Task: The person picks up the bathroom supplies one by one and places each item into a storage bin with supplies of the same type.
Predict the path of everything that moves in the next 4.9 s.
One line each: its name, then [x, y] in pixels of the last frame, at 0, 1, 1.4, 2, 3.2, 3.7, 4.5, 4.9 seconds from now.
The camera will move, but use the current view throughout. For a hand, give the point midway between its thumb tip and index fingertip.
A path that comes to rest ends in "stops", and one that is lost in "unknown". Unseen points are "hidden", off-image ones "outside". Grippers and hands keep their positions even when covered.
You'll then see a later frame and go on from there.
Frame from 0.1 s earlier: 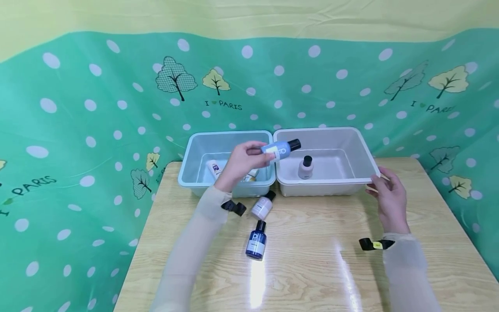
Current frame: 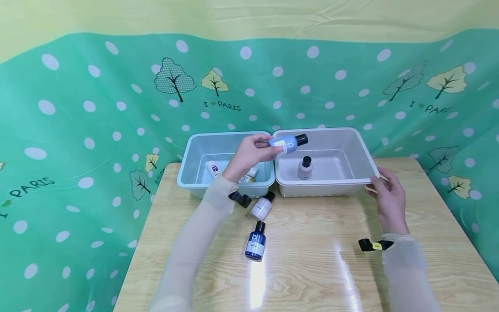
light blue bottle with black cap: [288, 144] [323, 146] [320, 150] [335, 171] stops
left hand: [276, 143] [317, 142] [309, 147] [315, 134] [249, 218] [248, 232] [253, 241] [255, 245]

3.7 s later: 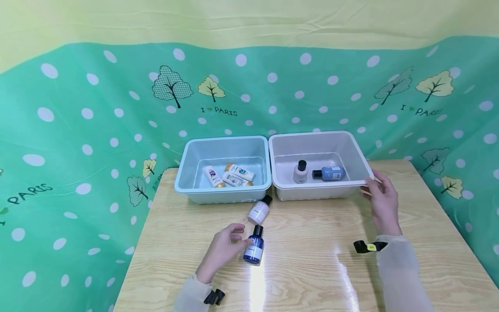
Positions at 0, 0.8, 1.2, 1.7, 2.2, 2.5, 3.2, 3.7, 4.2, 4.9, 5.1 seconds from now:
dark blue bottle with black cap: [254, 247] [255, 246] [255, 246] [255, 248] [257, 245] [260, 236] [271, 203] [283, 166] [300, 138] [317, 139] [315, 148]
left hand: [245, 235] [251, 243] [252, 247] [252, 248] [252, 245] [255, 237] [267, 202] [278, 164] [297, 136] [315, 136] [314, 145]

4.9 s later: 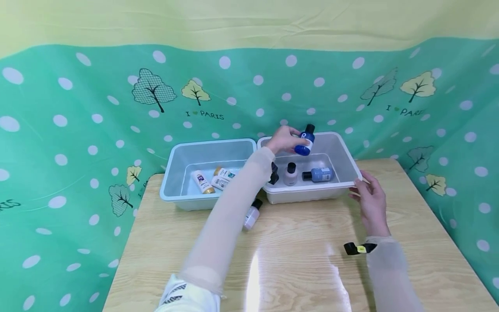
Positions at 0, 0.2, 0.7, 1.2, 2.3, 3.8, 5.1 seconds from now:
dark blue bottle with black cap: [305, 141] [303, 150] [303, 165] stops
left hand: [303, 138] [303, 147] [296, 155] [302, 137] [263, 186] [244, 218] [248, 222]

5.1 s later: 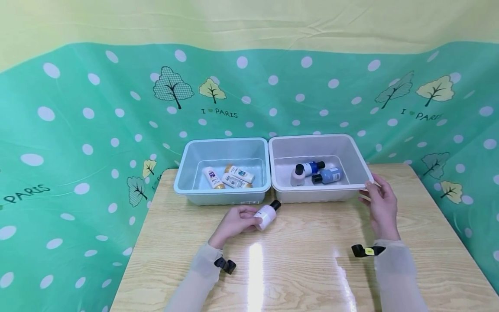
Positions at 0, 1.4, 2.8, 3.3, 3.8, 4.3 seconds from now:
pale pink bottle with black cap: [267, 215] [285, 171] [321, 142] [317, 163] [325, 170] [325, 170]
left hand: [257, 218] [275, 174] [314, 142] [311, 148] [310, 143] [299, 148]

